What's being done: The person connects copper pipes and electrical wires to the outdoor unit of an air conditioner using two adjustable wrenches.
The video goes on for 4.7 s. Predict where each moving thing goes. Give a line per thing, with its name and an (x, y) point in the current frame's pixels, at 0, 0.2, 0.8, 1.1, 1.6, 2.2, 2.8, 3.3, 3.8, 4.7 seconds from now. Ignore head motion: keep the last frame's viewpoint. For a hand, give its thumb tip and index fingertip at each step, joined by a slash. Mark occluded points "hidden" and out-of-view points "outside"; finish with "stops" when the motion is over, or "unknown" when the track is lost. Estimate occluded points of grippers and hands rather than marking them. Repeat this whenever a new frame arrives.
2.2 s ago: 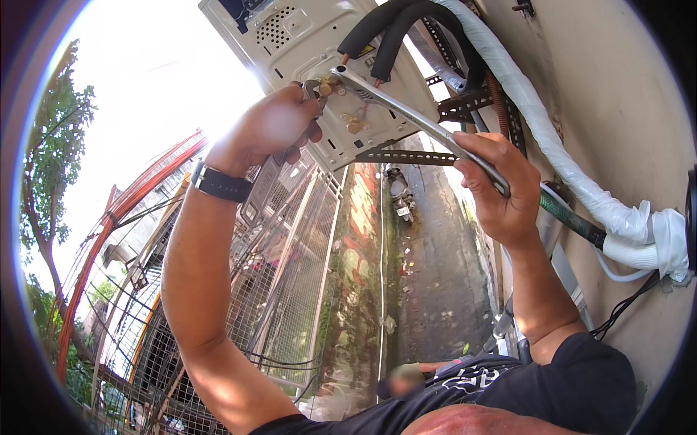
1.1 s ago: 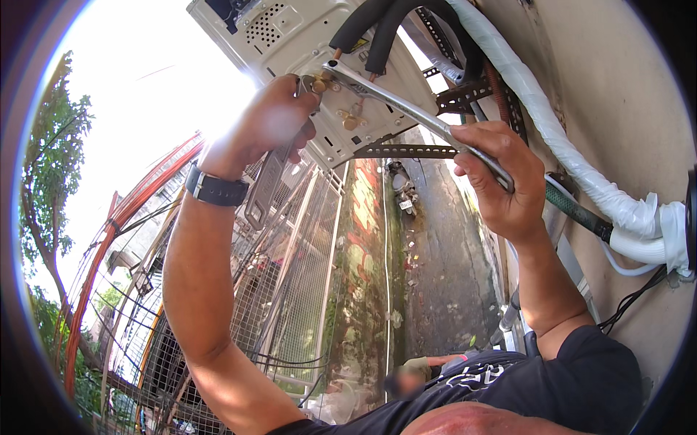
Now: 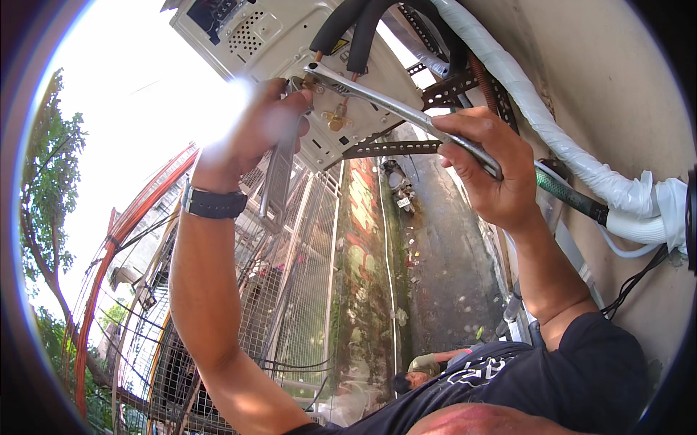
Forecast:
silver adjustable wrench: (282, 156) (283, 157) (298, 153) (296, 153) (297, 150) (319, 145) (301, 142) (301, 145) (304, 141) (314, 143)
large silver adjustable wrench: (406, 112) (405, 109) (403, 101) (397, 103) (376, 105) (361, 83) (362, 83) (362, 87) (363, 84) (353, 80)
left hand: (310, 92)/(305, 105) (310, 94)/(307, 106) (305, 88)/(307, 78) (289, 94)/(307, 79) (318, 110)/(301, 81) (306, 95)/(295, 76) (301, 93)/(293, 79) (295, 98)/(287, 83) (301, 94)/(292, 79) (303, 94)/(291, 79)
right hand: (441, 152)/(438, 123) (443, 153)/(438, 121) (459, 136)/(455, 109) (454, 136)/(449, 112) (389, 124)/(386, 94) (367, 98)/(367, 74) (371, 99)/(365, 71) (370, 100)/(365, 75) (363, 99)/(364, 72) (340, 90)/(349, 63)

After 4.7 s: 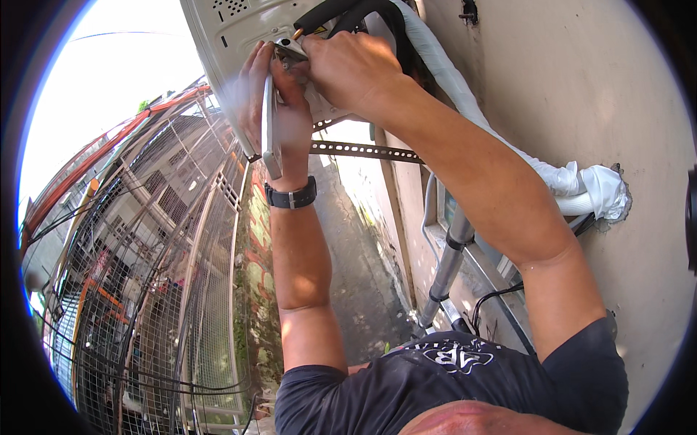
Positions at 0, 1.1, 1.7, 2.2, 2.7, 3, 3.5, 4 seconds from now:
silver adjustable wrench: (269, 114) (284, 118) (289, 95) (287, 100) (271, 108) (296, 98) (241, 109) (262, 112)
large silver adjustable wrench: (318, 65) (348, 78) (334, 61) (329, 19) (338, 10) outside outside (345, 0)
left hand: (276, 61)/(270, 44) (291, 70)/(288, 60) (304, 178)/(327, 133) (285, 158)/(317, 134) (259, 167)/(296, 142) (304, 158)/(320, 143) (190, 200)/(240, 161) (231, 186)/(275, 148)
right hand: (304, 71)/(318, 49) (490, 147)/(390, 106) (493, 120)/(429, 109) outside unknown

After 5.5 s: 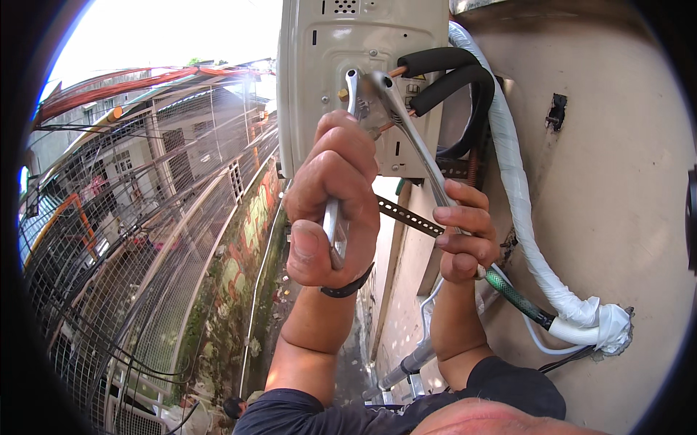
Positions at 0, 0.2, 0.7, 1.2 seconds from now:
silver adjustable wrench: (343, 158) (346, 155) (363, 155) (375, 154)
large silver adjustable wrench: (424, 152) (426, 149) (433, 147) (430, 133)
left hand: (301, 243)/(347, 209) (311, 249)/(354, 214) (339, 239)/(370, 206) (383, 234)/(387, 206)
right hand: (471, 265)/(445, 240) (478, 262)/(451, 234) (492, 234)/(458, 217) (515, 214)/(471, 219)

